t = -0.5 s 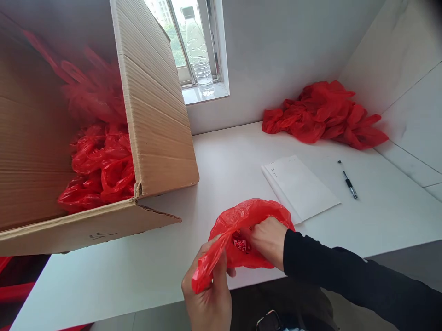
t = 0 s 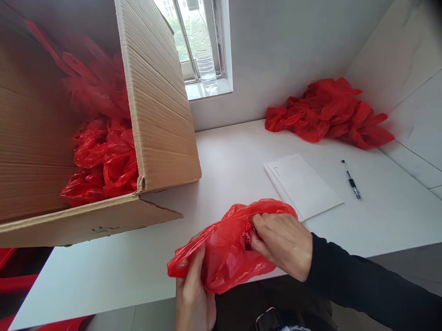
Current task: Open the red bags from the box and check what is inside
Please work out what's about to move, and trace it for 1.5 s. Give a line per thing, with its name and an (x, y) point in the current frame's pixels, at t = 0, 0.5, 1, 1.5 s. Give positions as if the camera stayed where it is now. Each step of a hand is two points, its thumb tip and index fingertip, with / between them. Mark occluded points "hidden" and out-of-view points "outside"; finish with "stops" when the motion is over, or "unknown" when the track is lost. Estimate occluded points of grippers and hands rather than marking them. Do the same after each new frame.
red plastic bag: (231, 244) (235, 239) (237, 235) (242, 234)
small red patterned packet: (249, 238) (239, 232) (252, 238) (247, 246)
left hand: (199, 240)/(201, 232) (202, 235)/(203, 230) (209, 237)/(209, 220) (216, 236)/(221, 222)
right hand: (258, 231)/(262, 239) (249, 247)/(241, 244) (267, 232)/(259, 233) (256, 245)/(253, 235)

